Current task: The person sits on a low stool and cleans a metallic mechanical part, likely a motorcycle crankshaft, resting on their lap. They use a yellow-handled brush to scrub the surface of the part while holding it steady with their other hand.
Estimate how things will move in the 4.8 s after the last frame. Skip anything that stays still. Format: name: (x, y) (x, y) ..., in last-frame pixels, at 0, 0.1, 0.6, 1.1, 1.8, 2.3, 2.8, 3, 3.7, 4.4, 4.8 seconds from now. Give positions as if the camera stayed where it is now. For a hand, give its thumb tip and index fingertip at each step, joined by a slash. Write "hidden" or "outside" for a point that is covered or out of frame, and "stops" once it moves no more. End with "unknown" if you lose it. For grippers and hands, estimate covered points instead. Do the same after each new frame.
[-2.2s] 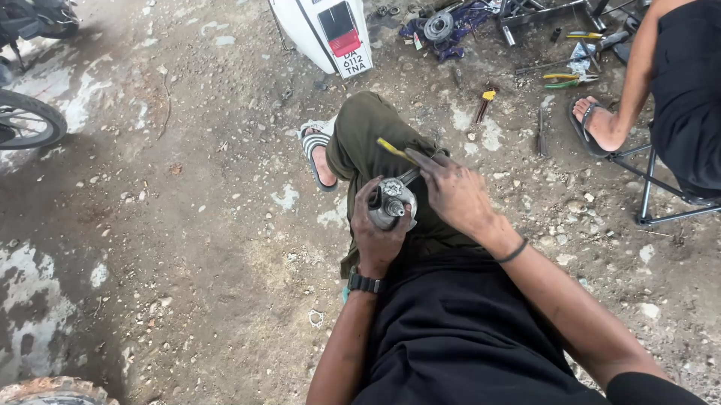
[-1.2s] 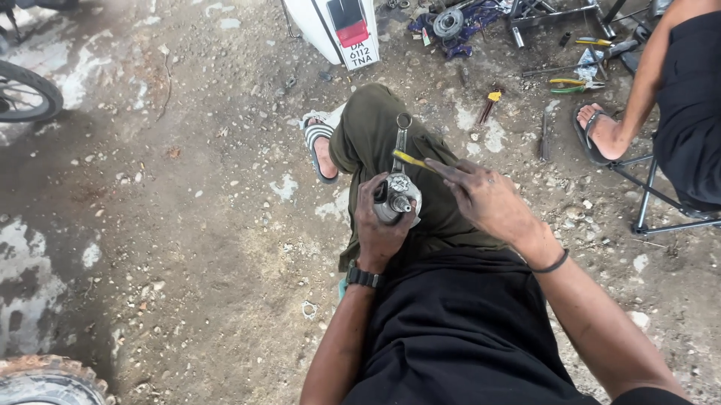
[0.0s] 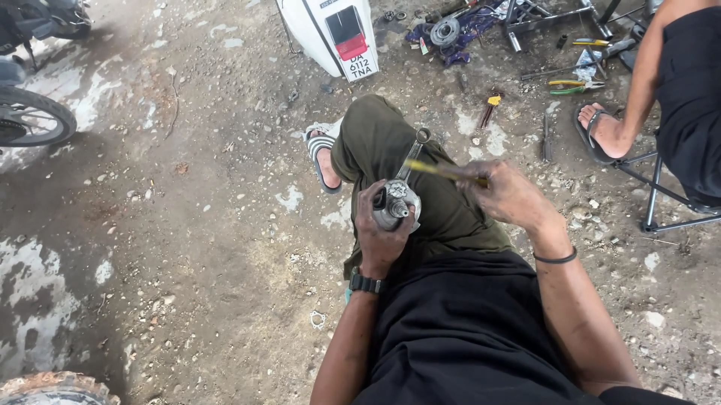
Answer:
yellow-handled brush: (444, 172) (441, 172) (433, 183) (450, 162) (460, 169) (465, 169) (415, 145) (410, 147) (421, 173) (425, 179) (428, 166)
left hand: (409, 207)/(382, 181) (408, 207)/(381, 182) (408, 207)/(381, 181) (410, 208)/(382, 182) (408, 214)/(388, 178) (406, 210)/(388, 189) (402, 207)/(388, 184) (396, 201)/(383, 176) (403, 206)/(386, 185) stops
right hand: (467, 184)/(449, 182) (463, 181)/(446, 176) (443, 192)/(425, 178) (467, 178)/(454, 170) (479, 178)/(469, 169) (484, 177)/(462, 162) (427, 159)/(411, 143) (424, 160)/(410, 143) (437, 187)/(422, 178) (446, 190)/(437, 189) (446, 178)/(433, 174)

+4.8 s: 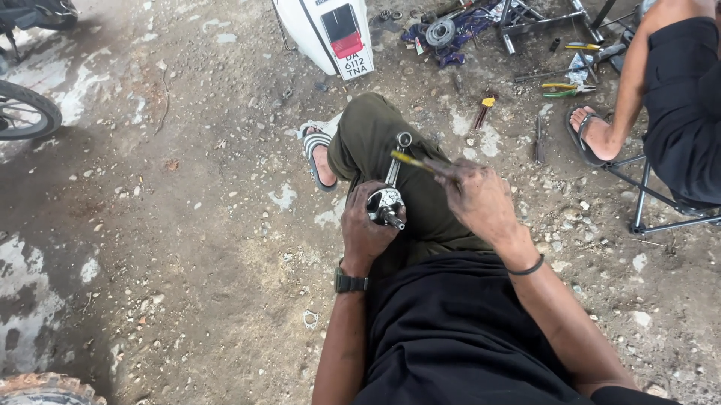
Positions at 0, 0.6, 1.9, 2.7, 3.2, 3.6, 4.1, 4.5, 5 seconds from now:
yellow-handled brush: (426, 166) (421, 167) (429, 165) (420, 182) (421, 182) (423, 173) (418, 185) (426, 163) (421, 176)
right hand: (444, 179)/(430, 175) (435, 180)/(422, 175) (439, 171)/(439, 163) (440, 187)/(425, 185) (436, 186)/(421, 183) (442, 182)/(427, 181) (440, 198)/(431, 202) (444, 180)/(432, 178) (447, 189)/(431, 188)

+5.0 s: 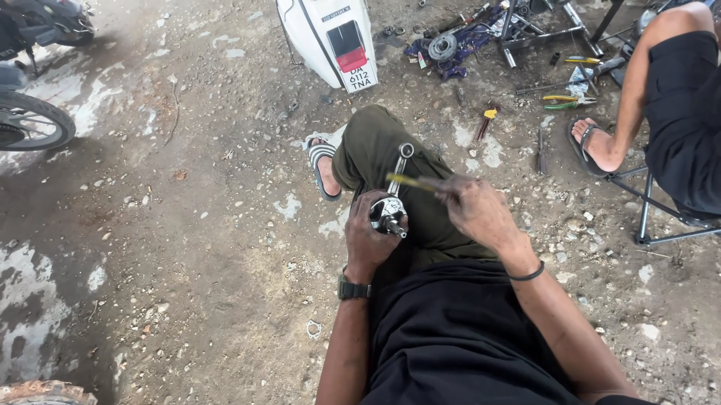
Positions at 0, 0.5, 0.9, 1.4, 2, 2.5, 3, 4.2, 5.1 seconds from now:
yellow-handled brush: (424, 185) (421, 196) (430, 172) (425, 175) (427, 170) (427, 176) (423, 186) (434, 190) (416, 123)
right hand: (448, 197)/(433, 196) (446, 205)/(432, 207) (452, 190)/(436, 187) (451, 189)/(438, 189) (452, 189)/(438, 183) (457, 192)/(443, 189) (445, 198)/(427, 194) (451, 197)/(445, 174) (424, 108)/(434, 91)

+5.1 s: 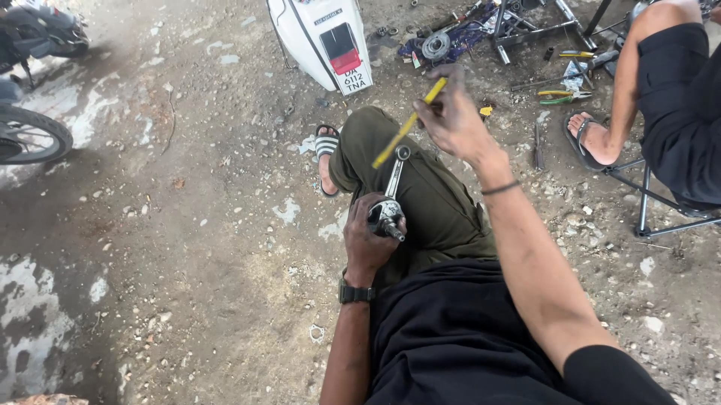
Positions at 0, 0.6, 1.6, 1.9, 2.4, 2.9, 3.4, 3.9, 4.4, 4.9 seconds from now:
yellow-handled brush: (409, 124) (435, 116) (433, 133) (438, 132) (427, 137) (415, 152) (424, 146) (417, 148) (423, 143) (430, 139)
right hand: (416, 109)/(426, 91) (441, 72)/(453, 76) (444, 101)/(447, 99) (434, 98)/(453, 99) (429, 104)/(434, 107) (417, 112)/(419, 111) (441, 97)/(442, 94) (414, 111)/(425, 104) (430, 113)/(436, 87) (435, 105)/(441, 90)

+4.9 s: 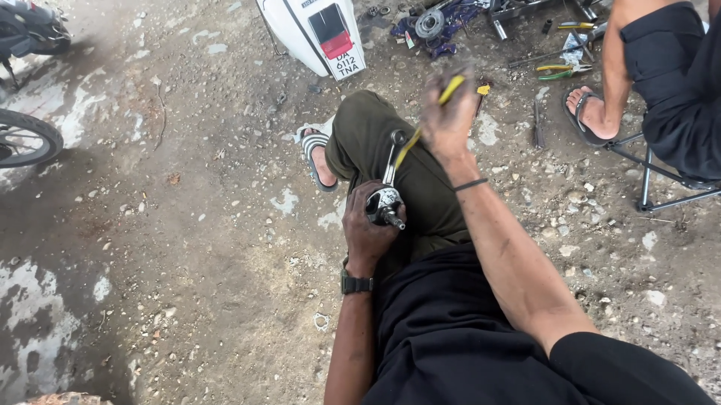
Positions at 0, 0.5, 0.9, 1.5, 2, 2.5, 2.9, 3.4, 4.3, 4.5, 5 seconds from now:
metal crankshaft with connecting rod: (384, 200) (386, 200) (386, 199) (387, 200) (385, 199) (377, 188) (389, 183) (412, 202) (418, 210) (415, 214) (408, 224)
yellow-handled brush: (427, 121) (415, 133) (418, 130) (438, 116) (492, 118) (464, 103) (469, 141) (432, 135) (418, 155) (389, 166) (389, 175)
left hand: (402, 204)/(382, 185) (402, 204)/(384, 189) (403, 203)/(383, 184) (404, 204)/(384, 185) (402, 204)/(380, 182) (387, 192)/(362, 168) (401, 180)/(378, 158) (437, 207)/(400, 187) (435, 227)/(420, 192) (439, 244)/(423, 197) (393, 200)/(402, 191)
right hand: (431, 85)/(437, 68) (414, 97)/(413, 90) (425, 92)/(423, 82) (447, 67)/(453, 75) (520, 115)/(516, 117) (502, 120)/(507, 122) (477, 157)/(480, 125) (433, 158)/(432, 125) (444, 172)/(432, 158) (416, 172)/(398, 163) (421, 180)/(401, 174)

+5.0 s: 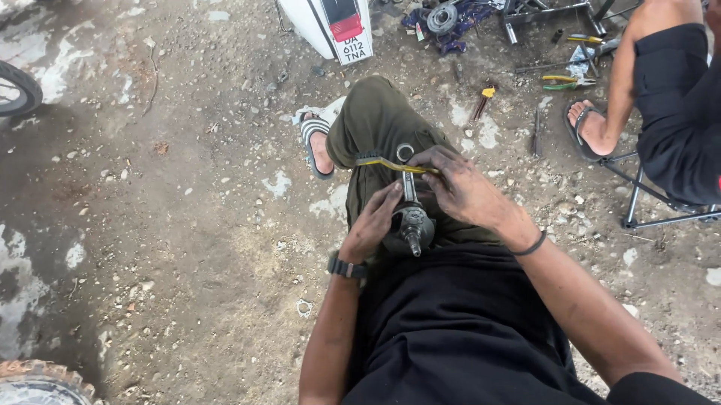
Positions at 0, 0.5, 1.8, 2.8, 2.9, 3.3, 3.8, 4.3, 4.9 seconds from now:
yellow-handled brush: (397, 166) (441, 165) (453, 198) (453, 197) (451, 204) (450, 192) (449, 188) (444, 207) (448, 197)
left hand: (398, 193)/(406, 185) (415, 168)/(426, 164) (407, 167)/(425, 158) (396, 162)/(415, 154) (395, 162)/(414, 152) (402, 160)/(423, 152) (398, 164)/(414, 147) (398, 175)/(412, 160) (400, 172)/(412, 150)
right hand: (429, 176)/(410, 167) (460, 179)/(451, 152) (475, 208)/(465, 207) (473, 204)/(464, 202) (474, 209)/(465, 205) (473, 199)/(460, 194) (469, 197)/(458, 191) (467, 212)/(454, 207) (472, 203)/(458, 199)

